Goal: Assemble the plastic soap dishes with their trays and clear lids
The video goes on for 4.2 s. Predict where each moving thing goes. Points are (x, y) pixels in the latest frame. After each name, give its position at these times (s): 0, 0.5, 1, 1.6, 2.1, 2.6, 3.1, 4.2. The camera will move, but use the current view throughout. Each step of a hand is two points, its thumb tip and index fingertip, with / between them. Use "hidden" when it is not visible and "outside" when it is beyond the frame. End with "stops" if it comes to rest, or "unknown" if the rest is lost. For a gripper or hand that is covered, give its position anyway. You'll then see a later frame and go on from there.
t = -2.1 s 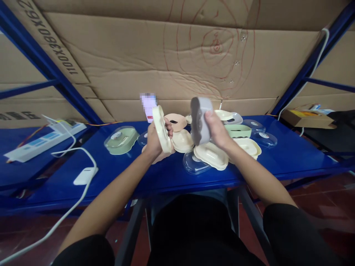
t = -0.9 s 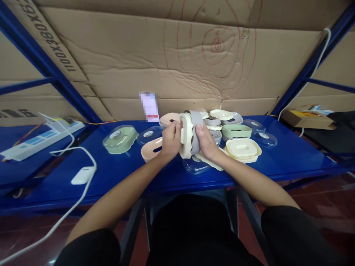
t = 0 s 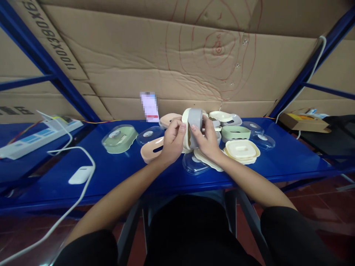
grey soap dish: (195, 126) (194, 126) (202, 130) (210, 134) (210, 134) (210, 134) (210, 134) hidden
cream soap tray: (186, 129) (187, 129) (183, 125) (179, 125) (179, 125) (181, 125) (180, 124) (188, 126)
green soap dish: (236, 133) (236, 133) (236, 133) (236, 133) (233, 133) (233, 133) (238, 111) (198, 125)
left hand: (188, 123)/(186, 129) (191, 127)/(187, 135) (181, 120)/(177, 129) (173, 116)/(172, 126) (173, 116)/(172, 126) (174, 119)/(173, 127) (177, 122)/(176, 129) (189, 129)/(188, 136)

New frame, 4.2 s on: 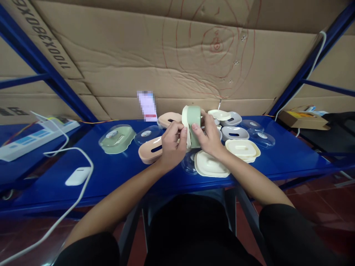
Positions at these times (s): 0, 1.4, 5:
green soap dish: (194, 124) (196, 122) (165, 116)
clear plastic lid: (263, 138) (263, 138) (271, 135)
left hand: (187, 128)/(186, 135) (202, 143)/(195, 126) (158, 107)/(160, 105)
right hand: (192, 125)/(194, 113) (199, 126)/(201, 108) (243, 120)/(254, 103)

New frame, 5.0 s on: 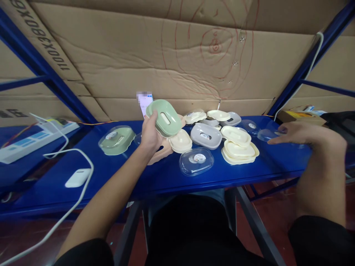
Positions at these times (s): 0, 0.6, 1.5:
green soap dish: (165, 117) (180, 121) (185, 123)
clear plastic lid: (270, 135) (187, 122) (190, 125)
left hand: (157, 108)/(159, 105) (178, 120)/(179, 110) (190, 132)/(187, 117)
right hand: (242, 120)/(253, 103) (181, 130)/(195, 107) (184, 138)/(200, 109)

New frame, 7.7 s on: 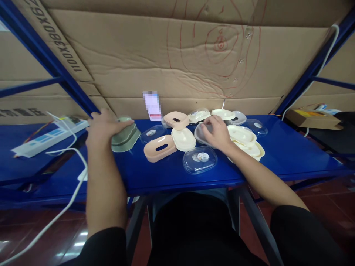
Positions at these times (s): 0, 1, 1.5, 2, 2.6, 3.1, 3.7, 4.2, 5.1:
grey soap dish: (204, 133) (205, 125) (208, 117) (212, 115) (209, 117) (216, 114) (213, 116) stops
clear plastic lid: (200, 159) (201, 158) (204, 158) (193, 132) (180, 122) (203, 150) (203, 156) (200, 159) (200, 159)
right hand: (202, 126)/(203, 126) (201, 135)/(206, 114) (201, 125)/(212, 106) (207, 116)/(215, 105) (202, 122)/(213, 108) (210, 112)/(221, 104) (208, 115)/(218, 107) (206, 118)/(217, 108) (205, 119)/(216, 108)

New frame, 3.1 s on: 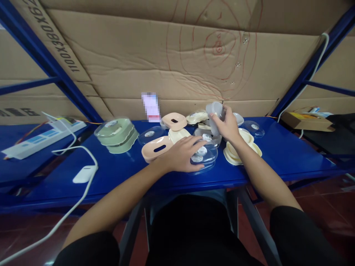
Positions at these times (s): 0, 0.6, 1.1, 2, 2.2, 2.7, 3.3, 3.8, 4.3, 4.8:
grey soap dish: (215, 115) (212, 117) (210, 118) (210, 118) (210, 118) (210, 118) (211, 117) (196, 128) stops
clear plastic lid: (202, 151) (202, 158) (199, 160) stops
cream soap tray: (179, 136) (179, 136) (179, 136) (180, 139) (180, 139) (175, 141) (167, 136) (185, 131) (189, 133) (189, 133)
left hand: (202, 165)/(208, 143) (205, 173)/(207, 149) (173, 128)/(167, 127) (169, 134)/(168, 126) (168, 132)/(166, 124) (169, 131)/(166, 124) (163, 121)/(158, 116) (187, 125)/(176, 118) (190, 128)/(183, 122) (191, 130)/(184, 122)
right hand: (209, 114)/(219, 106) (206, 117)/(217, 109) (204, 119)/(215, 109) (203, 120)/(214, 110) (203, 120)/(214, 110) (204, 120)/(215, 109) (205, 118)/(216, 108) (192, 131)/(200, 114) (191, 132)/(199, 114) (190, 134)/(200, 113)

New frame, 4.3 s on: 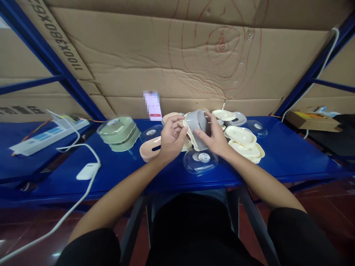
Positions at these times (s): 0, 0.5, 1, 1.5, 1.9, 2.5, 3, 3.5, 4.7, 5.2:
grey soap dish: (197, 128) (199, 128) (199, 128) (203, 128) (204, 127) (204, 127) (204, 127) (201, 128) (173, 115) (185, 122)
clear plastic lid: (201, 160) (201, 160) (201, 160) (201, 160) (201, 160) (201, 160) (201, 160) (201, 160) (197, 158) (207, 123)
cream soap tray: (189, 132) (191, 132) (190, 131) (196, 130) (196, 128) (195, 128) (195, 127) (194, 129) (170, 119) (180, 126)
left hand: (191, 127)/(184, 120) (193, 129)/(185, 120) (194, 130)/(185, 121) (203, 145)/(198, 122) (202, 146)/(195, 122) (203, 147)/(194, 120) (203, 146)/(194, 120) (204, 149)/(195, 121) (178, 119)/(171, 113) (193, 134)/(182, 114)
right hand: (192, 131)/(201, 113) (192, 133)/(202, 112) (191, 136)/(200, 112) (196, 130)/(197, 115) (197, 132)/(198, 112) (197, 133)/(198, 112) (198, 132)/(198, 112) (199, 130)/(198, 111) (205, 172)/(188, 150) (205, 130)/(202, 110)

